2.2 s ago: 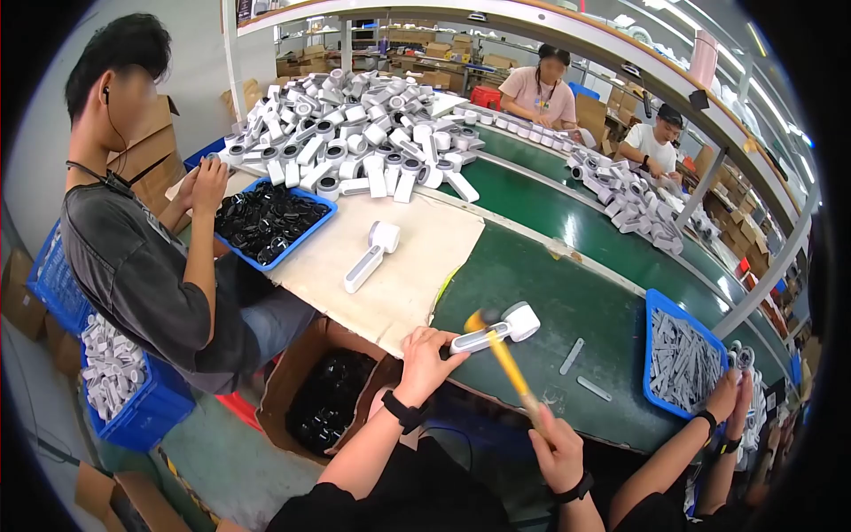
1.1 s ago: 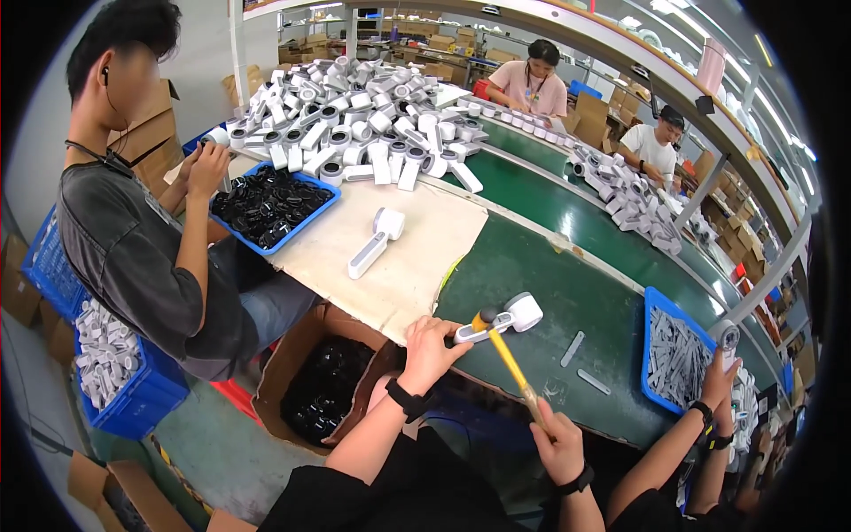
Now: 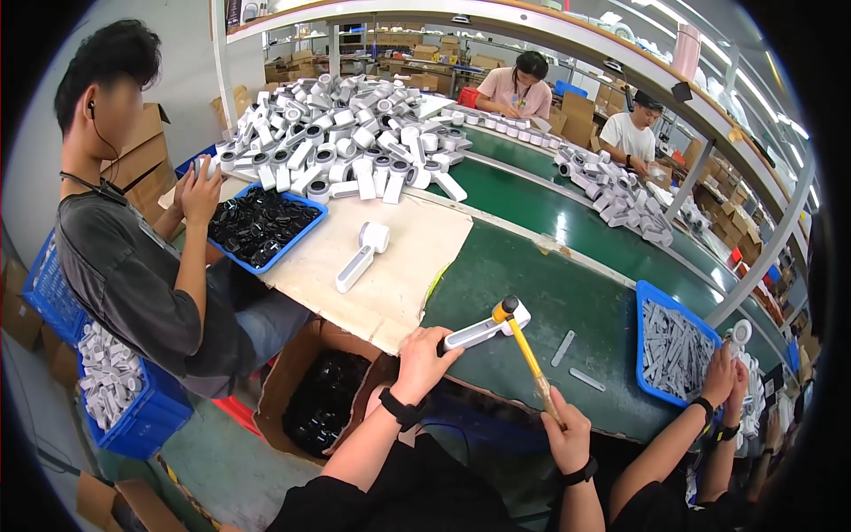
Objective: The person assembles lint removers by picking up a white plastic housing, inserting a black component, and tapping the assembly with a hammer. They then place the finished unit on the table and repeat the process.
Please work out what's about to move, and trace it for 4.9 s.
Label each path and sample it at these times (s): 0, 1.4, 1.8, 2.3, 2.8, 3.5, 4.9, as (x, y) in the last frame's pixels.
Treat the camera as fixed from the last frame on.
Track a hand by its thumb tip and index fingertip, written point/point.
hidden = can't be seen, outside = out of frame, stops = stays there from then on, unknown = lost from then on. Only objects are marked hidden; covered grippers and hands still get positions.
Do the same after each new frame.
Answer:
yellow-handled hammer: (529, 356) (486, 368) (471, 380) (483, 376) (513, 362) (608, 395) (509, 370)
white lint remover housing: (485, 329) (468, 328) (469, 329) (469, 328) (469, 328) (358, 259) (358, 259)
white lint remover housing: hidden hidden hidden (599, 336) (599, 336) (599, 336) (479, 334)
left hand: (459, 349)/(451, 331) (448, 350)/(433, 340) (447, 350)/(429, 343) (448, 352)/(435, 341) (446, 348)/(434, 336) (574, 367)/(584, 343) (459, 352)/(450, 337)
right hand: (546, 418)/(555, 388) (513, 434)/(516, 404) (510, 435)/(508, 407) (517, 435)/(518, 406) (531, 419)/(540, 389) (581, 460)/(605, 437) (530, 435)/(537, 406)

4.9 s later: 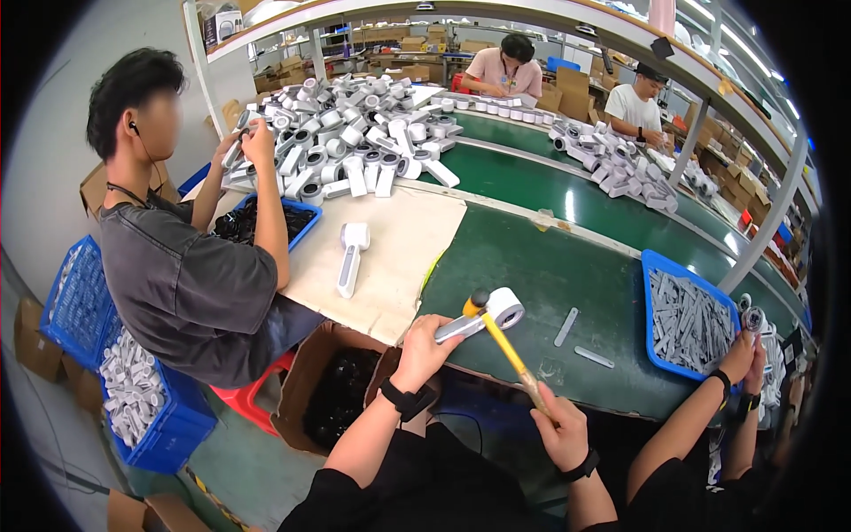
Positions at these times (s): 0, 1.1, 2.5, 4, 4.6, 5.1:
yellow-handled hammer: (509, 354) (507, 347) (509, 359) (501, 356) (480, 368) (525, 348)
right hand: (535, 420)/(540, 389) (534, 418)/(540, 385) (535, 425)/(538, 394) (533, 420)/(536, 390) (516, 428)/(515, 400) (541, 414)/(551, 383)

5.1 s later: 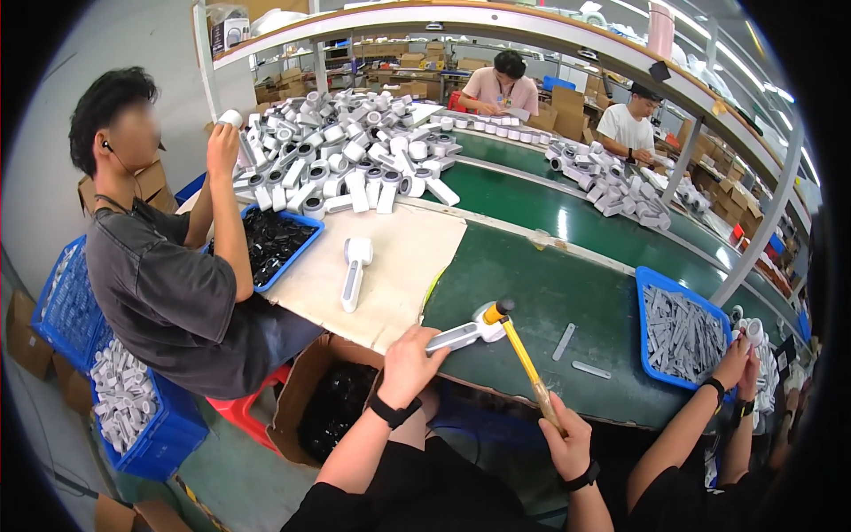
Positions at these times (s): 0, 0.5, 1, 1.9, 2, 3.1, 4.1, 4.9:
yellow-handled hammer: (525, 360) (547, 371) (558, 375) (593, 393) (595, 391) (513, 362) (503, 363) (492, 371)
white lint remover housing: (468, 332) (374, 256) stops
white lint remover housing: hidden hidden hidden (604, 317) (604, 315) (486, 334) stops
left hand: (447, 350)/(437, 337) (372, 299)/(356, 275) (545, 382)/(557, 355) (606, 375)/(614, 349) (605, 371)/(611, 347) (466, 349)/(459, 338) (456, 361)/(447, 349) (457, 361)/(444, 349)
right hand: (541, 424)/(550, 394) (549, 435)/(565, 408) (551, 438)/(570, 412) (580, 454)/(604, 428) (582, 454)/(606, 428) (543, 425)/(549, 394) (536, 427)/(538, 396) (532, 432)/(532, 402)

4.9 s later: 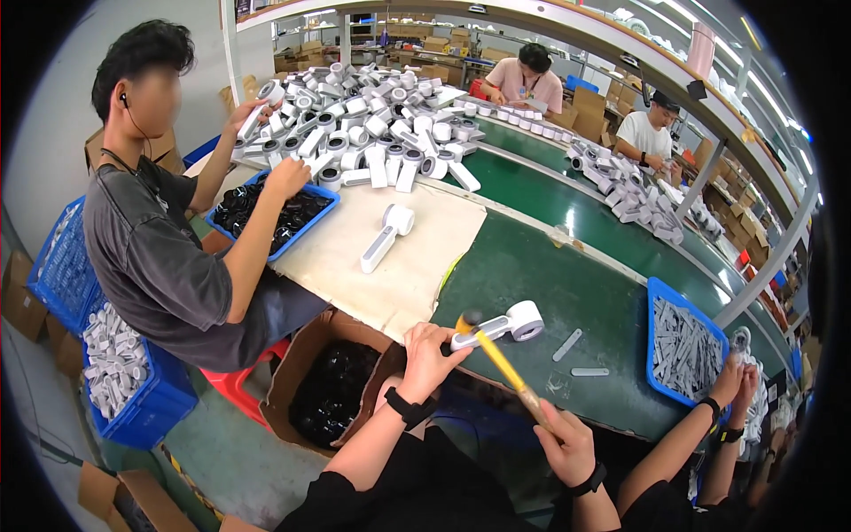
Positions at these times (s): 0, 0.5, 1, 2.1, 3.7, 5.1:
yellow-handled hammer: (504, 366) (529, 358) (544, 356) (504, 358) (549, 355) (539, 342)
white lint remover housing: (497, 327) (496, 329) (497, 330) (473, 322) (401, 252) (391, 262)
left hand: (467, 352)/(455, 338) (466, 351)/(458, 337) (470, 346)/(460, 324) (456, 349)/(443, 336) (390, 275)/(384, 253) (489, 332)/(472, 341)
right hand: (537, 432)/(542, 402) (549, 428)/(556, 399) (559, 419)/(572, 388) (527, 427)/(531, 398) (547, 423)/(562, 399) (551, 405)/(559, 377)

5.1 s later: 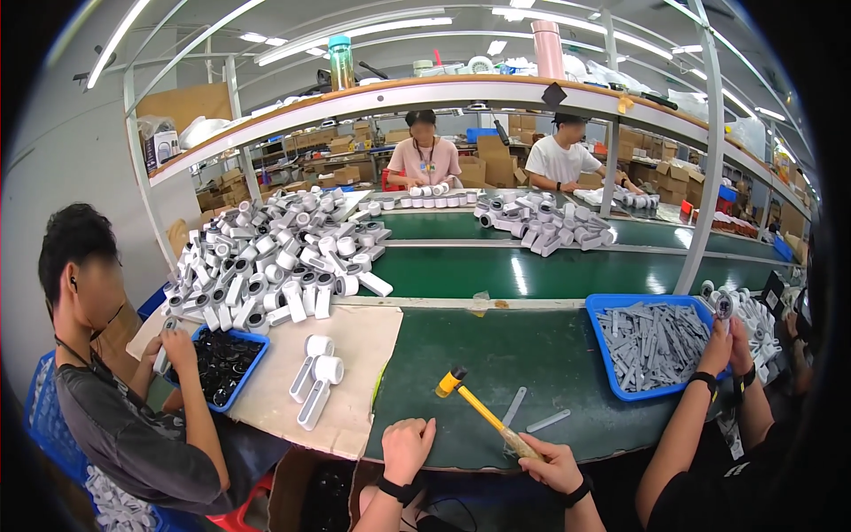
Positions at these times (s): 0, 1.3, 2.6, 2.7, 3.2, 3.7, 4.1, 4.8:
yellow-handled hammer: (485, 414) (485, 412) (483, 413) (482, 413) (482, 413) (481, 413) (485, 413) (546, 432)
left hand: (434, 422)/(422, 435) (432, 422)/(421, 436) (432, 423)/(420, 437) (432, 423)/(420, 437) (432, 423)/(419, 436) (431, 423)/(420, 437) (432, 423)/(419, 436) (585, 406)/(575, 375)
right hand: (521, 464)/(519, 436) (520, 464)/(518, 435) (519, 465)/(517, 436) (519, 465)/(517, 436) (519, 466)/(517, 436) (519, 466)/(518, 436) (517, 468)/(517, 438) (563, 500)/(571, 463)

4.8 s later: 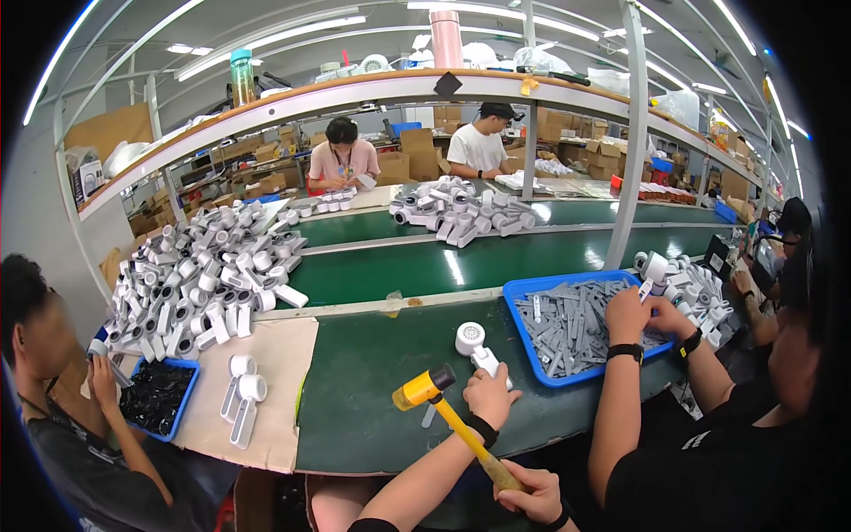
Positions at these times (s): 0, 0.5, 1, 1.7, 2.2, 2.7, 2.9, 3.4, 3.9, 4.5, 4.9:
yellow-handled hammer: (464, 431) (455, 430) (432, 427) (380, 440) (381, 442) (371, 448) (370, 444) (360, 445) (358, 461) (385, 434) (377, 438)
white lint remover housing: (481, 355) (430, 337) (359, 397) (340, 422) (344, 420) (347, 419) (346, 422) (346, 421) (348, 419) (345, 421) (339, 424)
left hand: (513, 394)/(497, 365) (432, 361)/(420, 340) (331, 419)/(341, 409) (337, 445)/(325, 433) (341, 439)/(330, 434) (343, 441)/(330, 433) (340, 451)/(327, 439) (338, 448)/(326, 440) (339, 449)/(324, 445) (337, 451)/(324, 443) (329, 454)/(314, 446)
right hand: (496, 495)/(496, 459) (491, 492)/(492, 458) (470, 488)/(467, 454) (435, 485)/(426, 456) (437, 482)/(425, 456) (433, 490)/(417, 467) (427, 491)/(412, 465) (425, 490)/(407, 466) (421, 496)/(403, 474) (438, 483)/(424, 459) (428, 478)/(414, 455)

